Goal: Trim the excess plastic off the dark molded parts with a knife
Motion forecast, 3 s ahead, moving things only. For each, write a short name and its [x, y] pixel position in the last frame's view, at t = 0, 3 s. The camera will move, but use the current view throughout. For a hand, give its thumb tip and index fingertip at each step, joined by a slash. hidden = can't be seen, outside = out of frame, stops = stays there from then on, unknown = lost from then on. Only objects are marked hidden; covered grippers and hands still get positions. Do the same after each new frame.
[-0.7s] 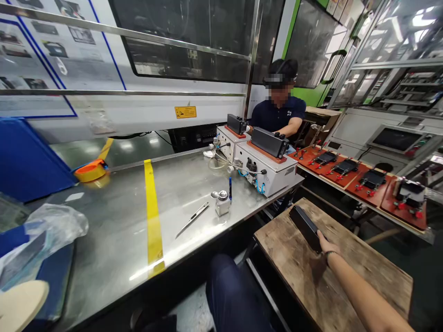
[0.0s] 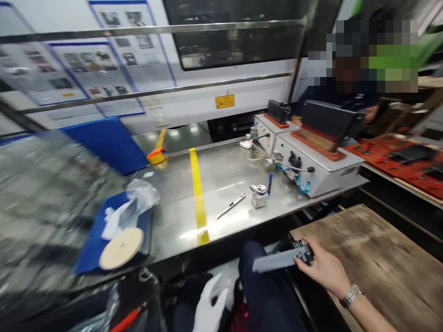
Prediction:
dark molded plastic part: [282, 259] outside
slim craft knife: [231, 206] outside
left hand: [227, 287]/[224, 275] outside/[149, 317]
right hand: [298, 256]/[302, 238] outside

